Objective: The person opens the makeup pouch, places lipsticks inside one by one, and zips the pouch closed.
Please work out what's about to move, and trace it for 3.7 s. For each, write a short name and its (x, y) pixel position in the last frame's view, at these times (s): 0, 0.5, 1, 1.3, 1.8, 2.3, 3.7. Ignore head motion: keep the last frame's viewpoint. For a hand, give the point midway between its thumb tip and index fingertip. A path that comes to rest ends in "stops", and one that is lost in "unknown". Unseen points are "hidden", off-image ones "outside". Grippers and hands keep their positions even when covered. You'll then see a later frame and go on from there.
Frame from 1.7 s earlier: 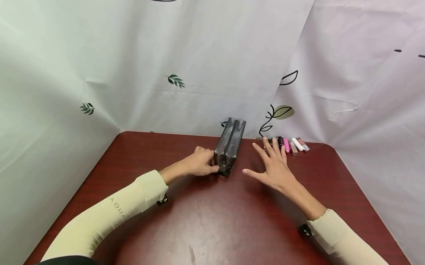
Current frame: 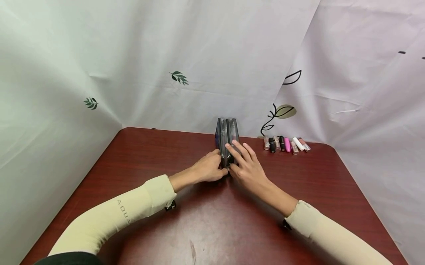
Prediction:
left hand: (221, 173) (220, 171) (223, 157) (223, 158) (221, 152) (222, 162) (228, 161)
right hand: (229, 169) (230, 169) (230, 168) (232, 164) (229, 162) (226, 158) (226, 141)

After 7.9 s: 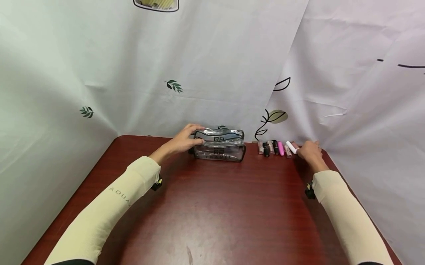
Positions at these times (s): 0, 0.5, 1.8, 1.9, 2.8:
peach lip gloss with silver cap: (297, 147) (297, 148) (288, 135) (285, 134) (250, 128)
right hand: (301, 149) (300, 149) (293, 140) (289, 138) (253, 129)

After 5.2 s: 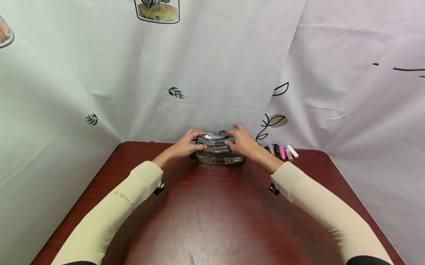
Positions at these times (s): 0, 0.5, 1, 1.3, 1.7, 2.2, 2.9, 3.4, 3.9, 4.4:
right hand: (222, 139) (232, 135) (251, 136) (263, 136) (275, 140) (292, 144) (298, 154) stops

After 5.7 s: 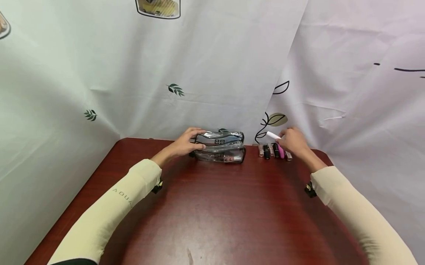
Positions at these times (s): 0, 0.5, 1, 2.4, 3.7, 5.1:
white lipstick tube: (274, 136) (264, 132) (247, 131) (222, 138) (209, 158) (209, 158)
right hand: (277, 140) (266, 135) (250, 134) (223, 139) (219, 140) (245, 131)

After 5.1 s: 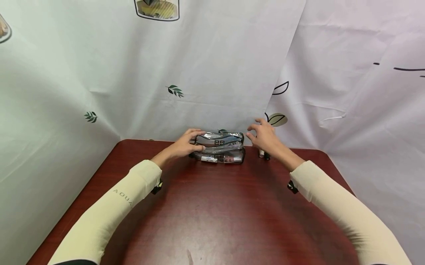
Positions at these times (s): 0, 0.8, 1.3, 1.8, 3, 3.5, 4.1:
right hand: (245, 132) (260, 133) (270, 136) (282, 141) (291, 157) (292, 158) (294, 154)

